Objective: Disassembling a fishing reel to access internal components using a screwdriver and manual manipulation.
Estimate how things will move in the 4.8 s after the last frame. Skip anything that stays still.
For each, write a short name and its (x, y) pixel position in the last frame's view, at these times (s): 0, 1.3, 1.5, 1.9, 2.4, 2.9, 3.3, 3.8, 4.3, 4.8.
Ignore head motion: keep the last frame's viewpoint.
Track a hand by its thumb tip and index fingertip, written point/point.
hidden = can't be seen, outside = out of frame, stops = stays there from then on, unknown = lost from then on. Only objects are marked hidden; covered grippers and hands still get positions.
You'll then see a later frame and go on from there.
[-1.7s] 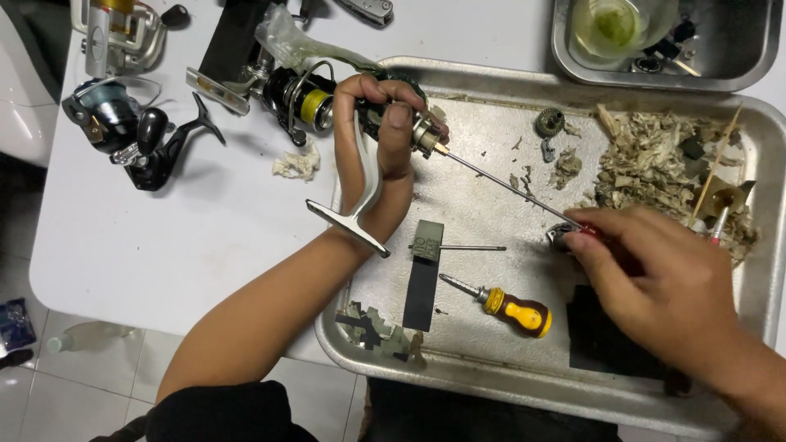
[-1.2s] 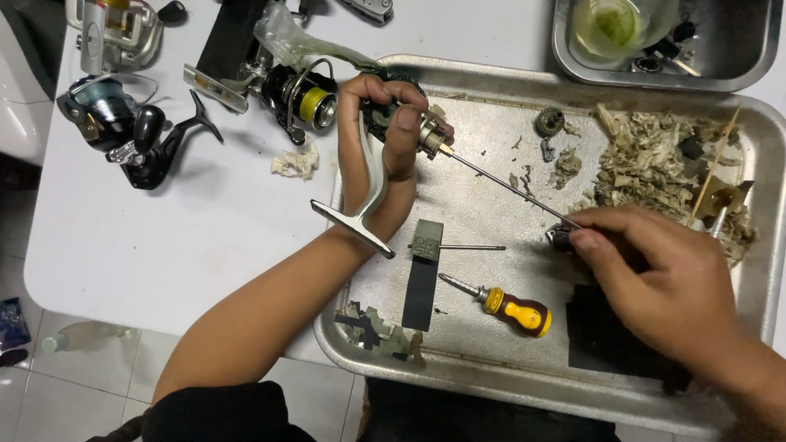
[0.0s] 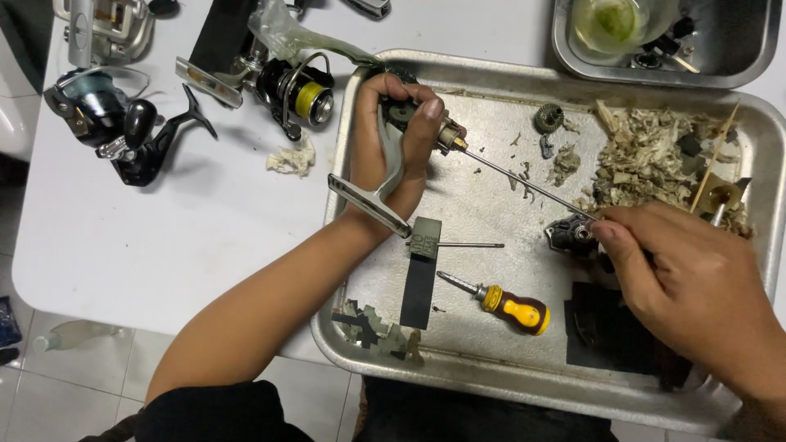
left hand: (434, 107)/(408, 96) (431, 108)/(409, 102) (436, 111)/(413, 104) (433, 107)/(410, 99) (435, 110)/(412, 100) (436, 105)/(411, 103) (436, 104)/(411, 102) (438, 101)/(416, 99) (446, 109)/(423, 100) (446, 108)/(424, 98)
right hand: (602, 230)/(603, 228) (590, 238)/(596, 220) (606, 239)/(591, 231) (600, 238)/(592, 233) (601, 234)/(596, 227) (601, 229)/(601, 223) (612, 234)/(605, 234) (604, 233)/(618, 205) (606, 232)/(621, 201) (609, 232)/(607, 223)

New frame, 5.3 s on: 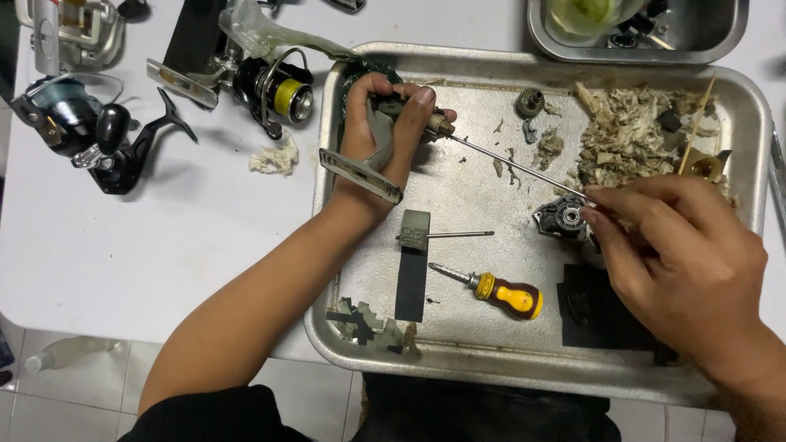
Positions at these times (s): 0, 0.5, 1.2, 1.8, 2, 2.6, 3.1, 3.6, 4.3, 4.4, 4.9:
fishing reel body with silver foot: (387, 123) (385, 122) (387, 122) (390, 125) (385, 124) (401, 134) (399, 133) (394, 129) (384, 123) stops
long red-handled screwdriver: (577, 194) (577, 194) (575, 199) (570, 198) (572, 204) (582, 204) (582, 212) (542, 257) stops
tiny dark metal reel part: hidden hidden hidden hidden (461, 158) (470, 162) (461, 182) stops
left hand: (422, 97)/(399, 92) (422, 96)/(399, 90) (423, 99)/(400, 91) (429, 103)/(402, 95) (421, 96)/(403, 94) (443, 116)/(420, 109) (442, 114)/(417, 107) (422, 93)/(408, 101) (401, 80)/(413, 95) (398, 82)/(413, 93) (392, 78)/(412, 92)
right hand: (588, 205)/(597, 189) (588, 218)/(596, 185) (577, 211)/(583, 182) (577, 196)/(584, 200) (585, 201)/(589, 206) (594, 205)/(599, 207) (589, 215)/(597, 215) (547, 259)/(563, 259) (550, 256)/(562, 250) (551, 247)/(554, 228) (483, 157)/(487, 142)

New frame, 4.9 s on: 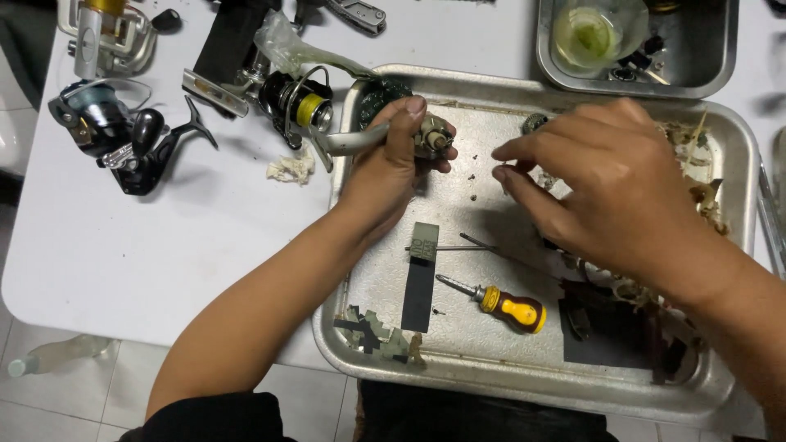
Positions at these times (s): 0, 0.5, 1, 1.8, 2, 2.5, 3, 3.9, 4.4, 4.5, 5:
fishing reel body with silver foot: (400, 138) (403, 135) (412, 134) (423, 133) (427, 137) (492, 100) (447, 209) (444, 215) (451, 220) stops
tiny dark metal reel part: (473, 196) (473, 196) (473, 196) (473, 196) (473, 196) (473, 196) (473, 196) (473, 196) (473, 196) (473, 196) (525, 179)
left hand: (418, 98)/(432, 111) (414, 95)/(453, 127) (423, 103)/(451, 131) (406, 100)/(418, 56) (403, 99)/(414, 52) (446, 179)/(438, 94) (335, 77)/(362, 76) (419, 150)/(419, 124) (446, 175)/(457, 154) (444, 175)/(454, 154) (446, 165)/(459, 140)
right hand: (500, 175)/(504, 160) (452, 177)/(460, 125) (452, 155)/(456, 120) (457, 157)/(438, 98) (449, 181)/(431, 96) (504, 139)/(511, 75) (450, 238)/(452, 204) (450, 261)/(443, 218) (498, 207)/(509, 182) (487, 211)/(484, 183) (477, 201)/(484, 183)

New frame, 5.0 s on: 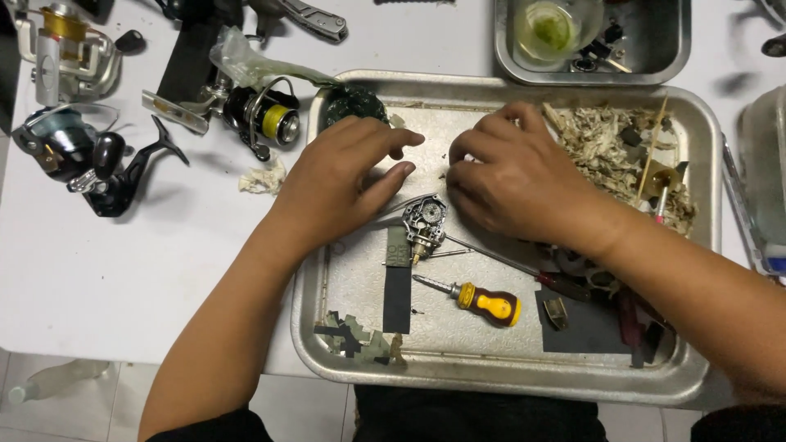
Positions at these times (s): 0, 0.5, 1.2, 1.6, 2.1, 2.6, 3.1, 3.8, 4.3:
tiny dark metal reel part: (488, 176) (550, 148) (560, 154) (528, 144) (511, 131) (505, 131) (505, 133) (508, 135) (524, 142)
crumpled dirty tissue wad: hidden hidden hidden (637, 130) (637, 130) (625, 136) (643, 145) (634, 143) (610, 153)
left hand: (410, 168)/(420, 143) (528, 155)/(539, 130) (557, 159)/(560, 139) (525, 150)/(532, 123) (510, 136)/(514, 111) (505, 132)/(511, 112) (505, 134)/(509, 113) (508, 139)/(511, 118) (519, 148)/(521, 124)
right hand: (447, 201)/(453, 183) (558, 149)/(568, 135) (556, 155)/(572, 144) (622, 126)/(638, 106) (655, 141)/(608, 102) (661, 142)/(670, 158) (685, 146)/(687, 156) (645, 157)/(635, 116) (632, 155)/(628, 146)

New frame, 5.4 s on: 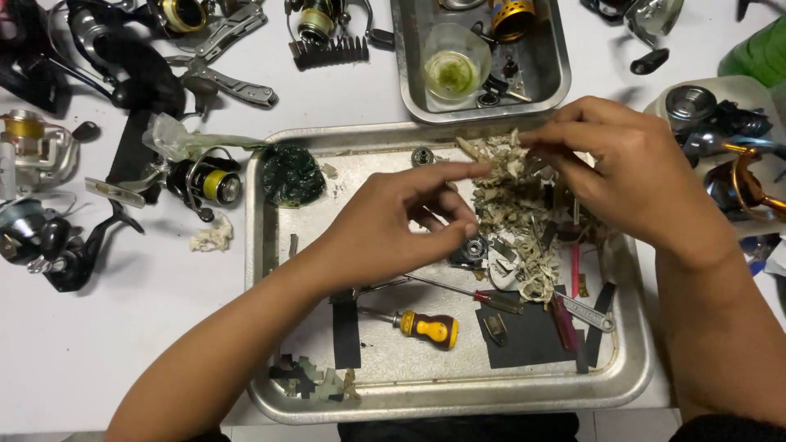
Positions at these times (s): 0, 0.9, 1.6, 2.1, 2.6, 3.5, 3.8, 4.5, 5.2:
tiny dark metal reel part: (474, 227) hidden (461, 186) (450, 209) (447, 217) (443, 202) (442, 197) (442, 213) (442, 204)
crumpled dirty tissue wad: (507, 157) (520, 169) (501, 150) stops
small torn tissue scrap: hidden hidden (536, 153) (456, 211) (453, 212) (474, 190) (457, 196) (447, 216) (447, 213)
left hand: (469, 228)/(492, 167) (520, 204)/(529, 194) (461, 193)/(451, 101) (452, 217)/(422, 117) (448, 228)/(415, 118) (442, 211)/(392, 96) (440, 203)/(391, 99) (445, 232)/(413, 120) (441, 212)/(383, 98)
right hand: (541, 158)/(522, 134) (551, 156)/(541, 143) (537, 155)/(536, 149) (459, 226)/(456, 205) (455, 228)/(455, 218) (481, 192)/(478, 176) (467, 203)/(466, 193) (447, 219)/(445, 211) (451, 213)/(450, 202)

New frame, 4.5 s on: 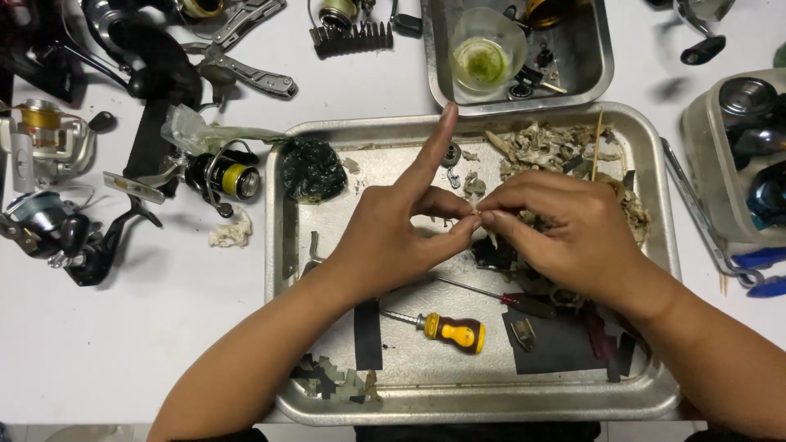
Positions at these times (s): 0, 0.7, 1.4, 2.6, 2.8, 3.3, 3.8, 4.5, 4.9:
left hand: (478, 234)/(449, 114) (476, 213)/(416, 89) (472, 206)/(448, 109) (481, 214)/(485, 199) (481, 221)/(482, 203) (480, 219)/(482, 202) (480, 222)/(488, 217) (478, 210)/(483, 206) (476, 208)/(484, 207)
right hand: (480, 220)/(478, 211) (484, 214)/(484, 203) (494, 208)/(498, 196) (490, 206)/(494, 198) (488, 208)/(492, 201) (492, 214)/(498, 209) (488, 229)/(501, 218) (488, 211)/(492, 202) (490, 206)/(498, 203)

